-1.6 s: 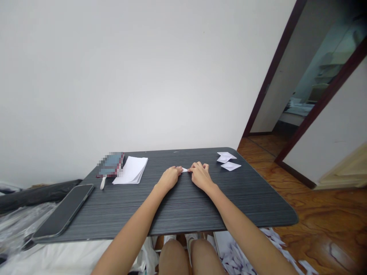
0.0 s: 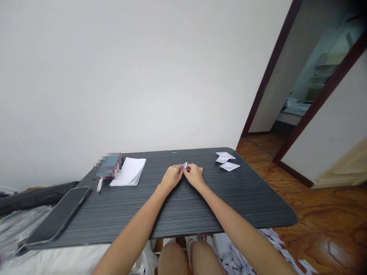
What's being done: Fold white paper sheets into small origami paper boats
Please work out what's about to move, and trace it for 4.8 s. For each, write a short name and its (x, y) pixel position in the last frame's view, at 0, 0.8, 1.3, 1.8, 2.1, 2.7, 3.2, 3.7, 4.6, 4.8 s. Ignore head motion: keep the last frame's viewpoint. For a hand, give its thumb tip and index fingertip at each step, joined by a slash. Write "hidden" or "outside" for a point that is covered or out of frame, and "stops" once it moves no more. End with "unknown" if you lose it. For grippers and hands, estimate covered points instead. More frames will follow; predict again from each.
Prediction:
left hand: (183, 169)/(184, 169) (181, 164)/(183, 159) (181, 165)/(182, 163) (185, 170)/(185, 171) (186, 168)/(187, 176) (184, 169)/(186, 166) (184, 167)/(184, 166) (180, 165)/(184, 163) (181, 173)/(183, 166) (180, 172)/(183, 167)
right hand: (185, 169)/(185, 171) (186, 163)/(184, 162) (185, 165)/(184, 163) (184, 166)/(183, 165) (184, 165)/(184, 167) (184, 166)/(182, 167) (184, 166)/(182, 167) (190, 163)/(187, 163) (186, 171)/(183, 168) (185, 171)/(185, 171)

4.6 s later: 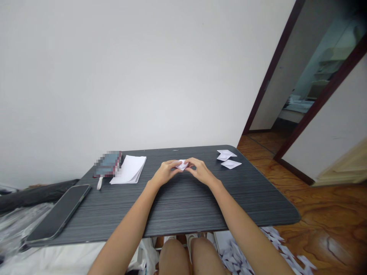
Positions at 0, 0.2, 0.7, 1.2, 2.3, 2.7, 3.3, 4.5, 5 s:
small white origami paper boat: (182, 165) (183, 165) (183, 162) (182, 164) (181, 171) (181, 170) (181, 169) (216, 156) (242, 166)
left hand: (182, 171)/(183, 163) (181, 170)/(183, 165) (181, 167)/(182, 165) (181, 166)/(180, 155) (182, 171)/(181, 174) (178, 166)/(181, 161) (175, 167)/(177, 159) (151, 159)/(152, 155) (140, 171)/(140, 167)
right hand: (186, 169)/(184, 166) (186, 169)/(185, 168) (187, 166)/(187, 167) (186, 166)/(188, 157) (183, 172)/(182, 175) (183, 170)/(183, 173) (187, 167)/(184, 174) (225, 156)/(220, 150) (231, 160)/(227, 153)

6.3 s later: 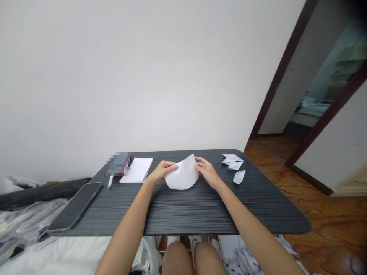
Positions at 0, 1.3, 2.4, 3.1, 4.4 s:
white paper sheet: (182, 174) (184, 164) (188, 171) (187, 172) (188, 176)
left hand: (177, 167)/(180, 170) (178, 162)/(178, 167) (187, 167)/(188, 164) (186, 166)/(188, 165) (180, 162)/(181, 168)
right hand: (195, 166)/(193, 158) (195, 165)/(196, 153) (195, 164)/(197, 161) (195, 164)/(194, 164) (194, 166)/(194, 167)

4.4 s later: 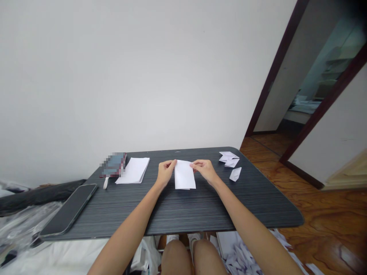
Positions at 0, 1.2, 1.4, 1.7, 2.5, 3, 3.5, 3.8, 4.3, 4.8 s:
white paper sheet: (185, 175) (181, 177) (184, 185) (185, 191) (198, 170) (189, 164) (189, 169) stops
left hand: (177, 161)/(178, 167) (180, 163)/(181, 168) (186, 169)/(184, 177) (190, 174)/(184, 182) (182, 166)/(184, 162) (183, 165)/(182, 165) (181, 164)/(182, 163) (181, 162)/(186, 168) (185, 166)/(186, 170) (186, 167)/(188, 169)
right hand: (191, 165)/(191, 166) (189, 165)/(188, 166) (188, 167)/(186, 163) (188, 171)/(186, 173) (210, 157)/(206, 157) (197, 158)/(192, 159) (193, 166)/(189, 163) (196, 166)/(191, 163) stops

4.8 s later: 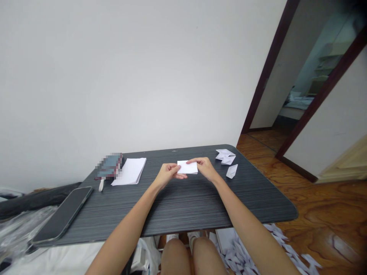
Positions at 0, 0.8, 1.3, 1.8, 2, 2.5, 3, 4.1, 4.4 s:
white paper sheet: (188, 167) (191, 180) (190, 180) (186, 179) (182, 173) (189, 167) (191, 171) (189, 167) (189, 168)
left hand: (183, 167)/(185, 168) (188, 177)/(188, 182) (188, 177)/(187, 182) (182, 168)/(182, 179) (178, 164)/(179, 174) (180, 164)/(183, 166) (184, 172)/(186, 169) (182, 167)/(183, 163) (181, 166)/(184, 163)
right hand: (194, 165)/(187, 163) (186, 171)/(184, 172) (186, 171)/(185, 173) (184, 170)/(183, 174) (187, 167)/(188, 172) (190, 162)/(189, 158) (191, 163)/(190, 162) (190, 163)/(192, 164) (190, 163)/(194, 164)

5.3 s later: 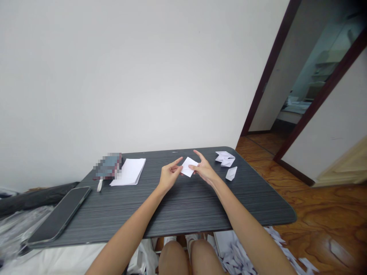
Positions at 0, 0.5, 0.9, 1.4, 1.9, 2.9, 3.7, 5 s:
white paper sheet: (189, 167) (184, 169) (188, 171) (190, 172) (189, 172) (190, 174) (189, 174) (182, 178)
left hand: (184, 168)/(183, 158) (179, 165)/(182, 166) (181, 166)/(184, 171) (180, 165)/(183, 167) (181, 166)/(182, 169) (182, 169)/(184, 174) (184, 170)/(185, 176) (181, 167)/(180, 169)
right hand: (189, 166)/(194, 151) (190, 170)/(184, 166) (189, 167)/(184, 165) (190, 167)/(186, 165) (190, 167)/(185, 165) (191, 170)/(186, 172) (189, 169)/(186, 169) (185, 171)/(182, 168)

